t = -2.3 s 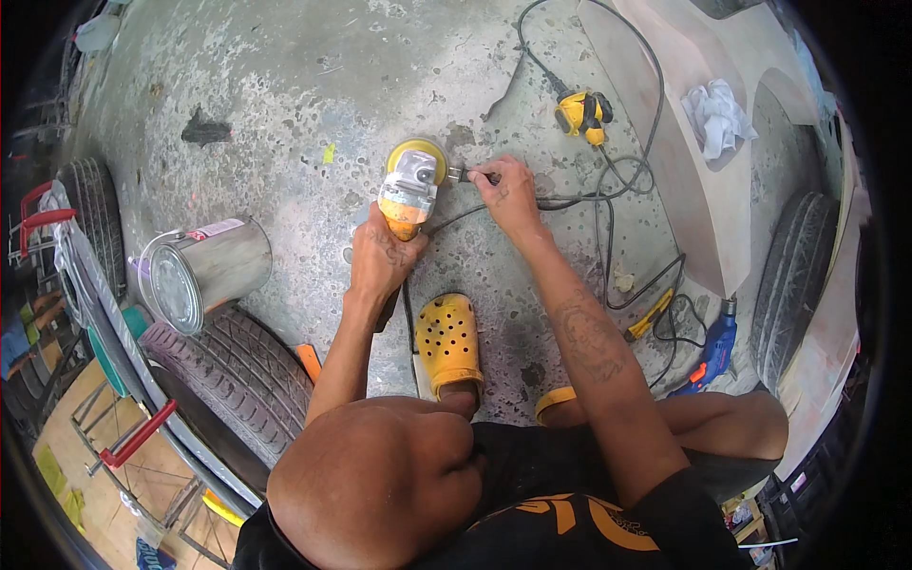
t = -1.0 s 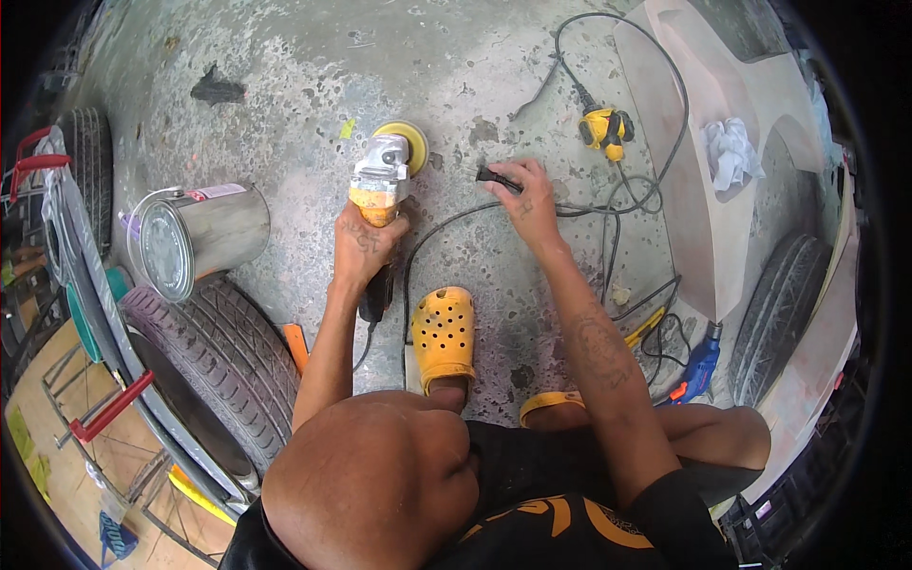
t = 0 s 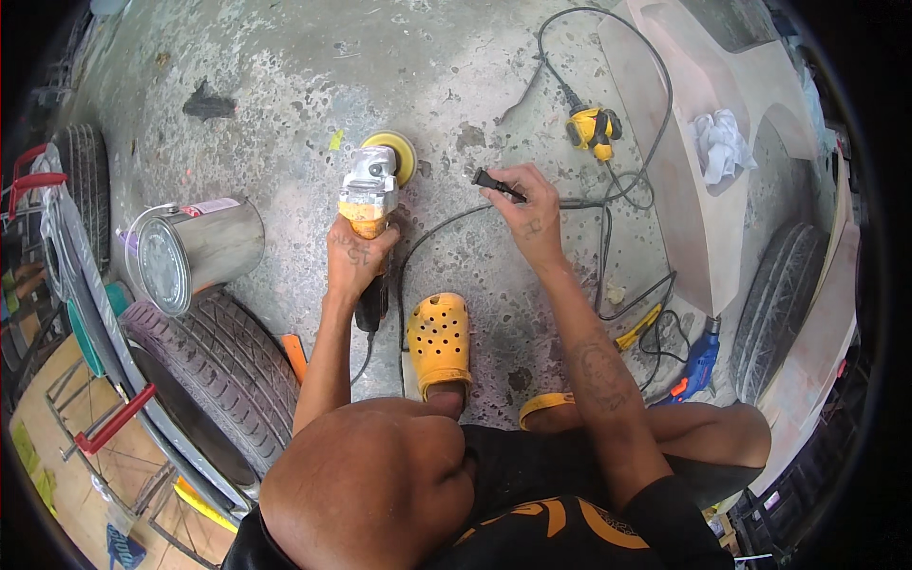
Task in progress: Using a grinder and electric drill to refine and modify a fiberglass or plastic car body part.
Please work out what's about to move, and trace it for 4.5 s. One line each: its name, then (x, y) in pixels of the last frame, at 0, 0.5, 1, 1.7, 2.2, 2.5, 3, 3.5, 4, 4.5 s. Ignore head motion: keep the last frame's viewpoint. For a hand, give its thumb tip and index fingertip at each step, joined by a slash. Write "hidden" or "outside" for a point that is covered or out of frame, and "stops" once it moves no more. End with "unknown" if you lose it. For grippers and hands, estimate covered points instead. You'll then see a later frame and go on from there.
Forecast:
orange and black angle grinder: (368, 221) (368, 223) (369, 224) (328, 182) (333, 190) (352, 160) (329, 156) (318, 158) stops
yellow extension socket: (594, 128) (594, 128) (594, 128) (594, 128) (594, 128) (594, 128) (594, 128) (598, 132) (595, 131) (580, 158)
black drill power plug with cord: (489, 181) (483, 182) (480, 182) (487, 159) stops
left hand: (391, 228)/(374, 214) (394, 229)/(376, 216) (393, 231)/(375, 217) (323, 151)/(339, 138) (315, 167)/(347, 149) (386, 181)/(375, 175) (355, 174)/(340, 163) (339, 181)/(317, 171) (349, 178)/(318, 168) (356, 189)/(304, 185)
right hand: (489, 192)/(496, 177) (486, 191)/(492, 187) (489, 189)/(494, 190) (379, 290)/(374, 243) (358, 295)/(361, 257) (367, 266)/(398, 213) (539, 199)/(548, 193) (586, 158)/(603, 143) (571, 135)/(622, 126) (560, 174)/(607, 139)

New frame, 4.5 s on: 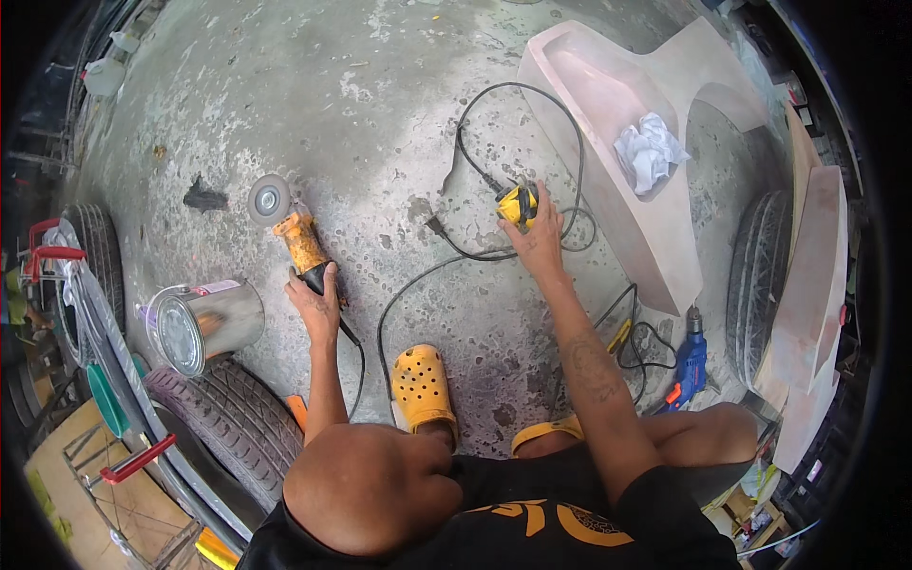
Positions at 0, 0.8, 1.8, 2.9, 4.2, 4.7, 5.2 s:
orange and black angle grinder: (302, 247) (288, 246) (269, 282) hidden hidden hidden hidden
left hand: (333, 267)/(292, 267) (463, 134)/(475, 112) (299, 343)/(293, 345) unknown
right hand: (504, 223)/(540, 181) (503, 233)/(523, 191) (539, 232)/(533, 229) unknown

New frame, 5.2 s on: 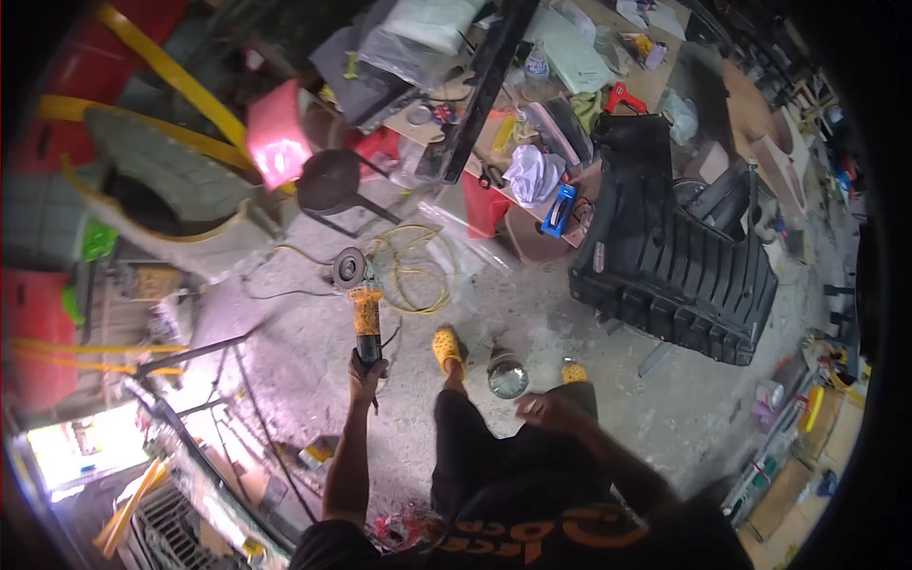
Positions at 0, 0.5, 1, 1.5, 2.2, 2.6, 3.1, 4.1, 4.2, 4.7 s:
orange and black angle grinder: (366, 312) (410, 269) (415, 277) (427, 272) (427, 272) hidden hidden hidden hidden hidden
left hand: (384, 359)/(372, 352) (423, 300)/(413, 297) (430, 303)/(414, 303) (398, 329)/(394, 332) (659, 401)/(652, 402) (747, 376)/(745, 377) (801, 314)/(797, 312) (816, 290)/(813, 292) (810, 295)/(808, 295) (842, 326)/(841, 327)
right hand: (516, 418)/(517, 410) (379, 453)/(377, 435) (373, 439)/(372, 432) (418, 401)/(418, 401) (665, 512)/(666, 507) (702, 500)/(699, 497) (771, 469)/(767, 468) unknown

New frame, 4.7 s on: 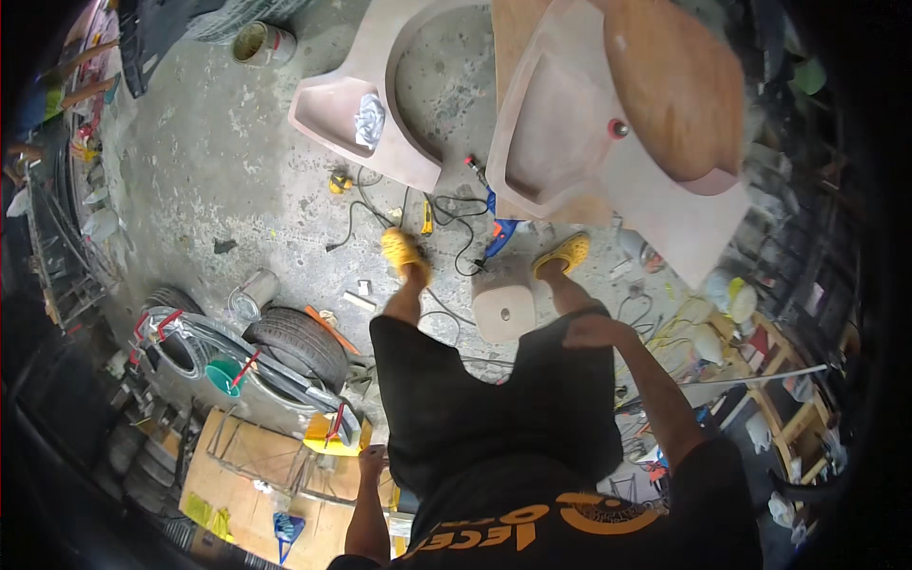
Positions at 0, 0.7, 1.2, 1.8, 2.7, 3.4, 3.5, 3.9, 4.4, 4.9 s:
yellow extension socket: (339, 181) (339, 181) (339, 181) (339, 181) (339, 181) (339, 181) (339, 181) (339, 181) (339, 181) (366, 211)
yellow utility knife: (426, 217) (426, 217) (426, 217) (374, 232) (592, 331) hidden hidden hidden hidden hidden
left hand: (382, 446)/(383, 446) (342, 225)/(344, 234) (396, 210)/(391, 213) (363, 241)/(363, 237) (528, 318)/(523, 303) (591, 412)/(594, 404) (587, 410)/(590, 402) (454, 337)/(454, 328) (319, 194)/(302, 193) (375, 216)/(357, 204)
right hand: (565, 348)/(572, 346) (537, 314)/(523, 301) (522, 316)/(516, 311) (491, 295)/(488, 282) (592, 315)/(579, 305) (575, 255)/(579, 258) (578, 253)/(581, 256) (595, 257)/(599, 254) (664, 319)/(665, 314) (463, 251)/(460, 235)

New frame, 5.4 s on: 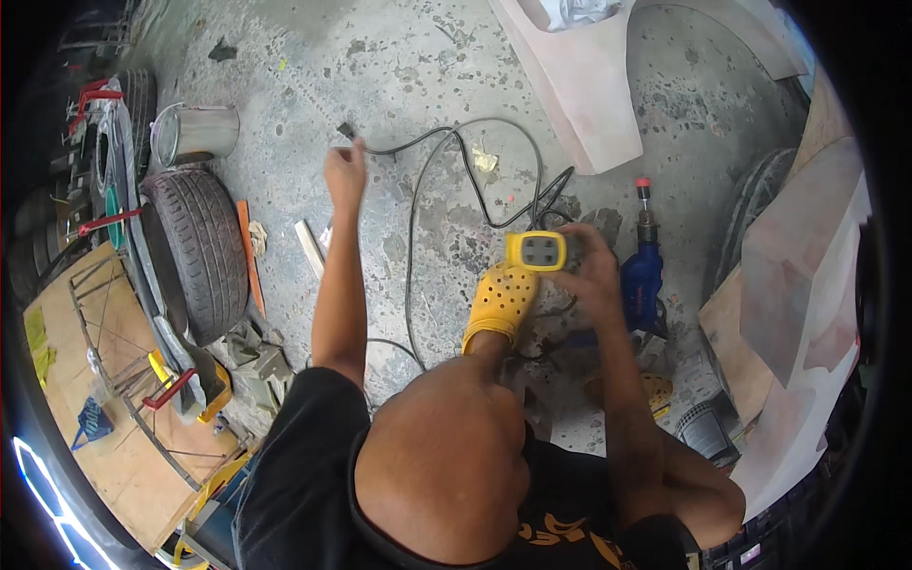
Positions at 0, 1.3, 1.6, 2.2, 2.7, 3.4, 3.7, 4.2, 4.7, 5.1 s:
yellow extension socket: (542, 251) (557, 240) (532, 230) (399, 155) stops
black drill power plug with cord: (346, 131) (522, 235) (500, 229) (369, 142) (369, 142) hidden hidden hidden hidden hidden
blue electric drill: (643, 279) (643, 279) (643, 279) (626, 285) (617, 307) hidden hidden hidden hidden hidden
left hand: (367, 139)/(355, 155) (514, 248)/(524, 227) (484, 241)/(494, 222) (357, 142)/(355, 126) (199, 312)/(200, 276) outside/(698, 553) outside outside/(703, 542) (672, 561)/(708, 528) (715, 549)/(699, 562)
right hand: (542, 273)/(555, 229) (555, 268)/(567, 221) (527, 257)/(540, 205) (622, 273)/(663, 262) (588, 310)/(639, 262) unknown

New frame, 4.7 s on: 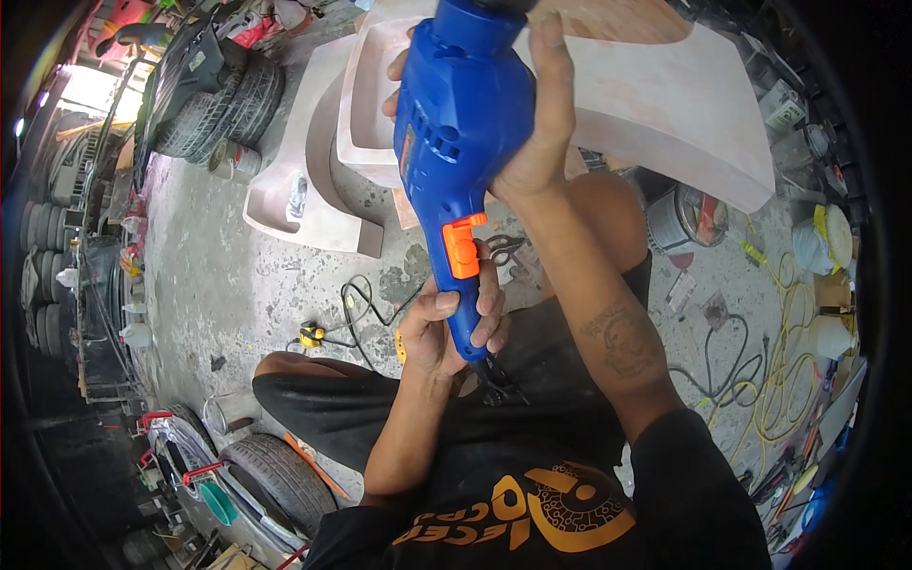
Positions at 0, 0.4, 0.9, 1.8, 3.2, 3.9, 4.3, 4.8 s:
blue electric drill: (459, 128) (437, 138) (430, 152) (423, 165) (369, 194) (345, 227) stops
left hand: (443, 297)/(484, 244) (388, 249)/(461, 258) (416, 273)/(453, 277) (421, 278)/(477, 261) (388, 291)/(454, 253) (406, 294)/(426, 288) (411, 293)/(426, 299) (407, 292)/(426, 290)
right hand: (569, 20)/(415, 46) (548, 33)/(389, 69) (549, 50)/(387, 63) (534, 58)/(384, 83) (485, 66)/(354, 108) (351, 158)/(333, 159) (353, 159)/(329, 164) (343, 155)/(325, 160)

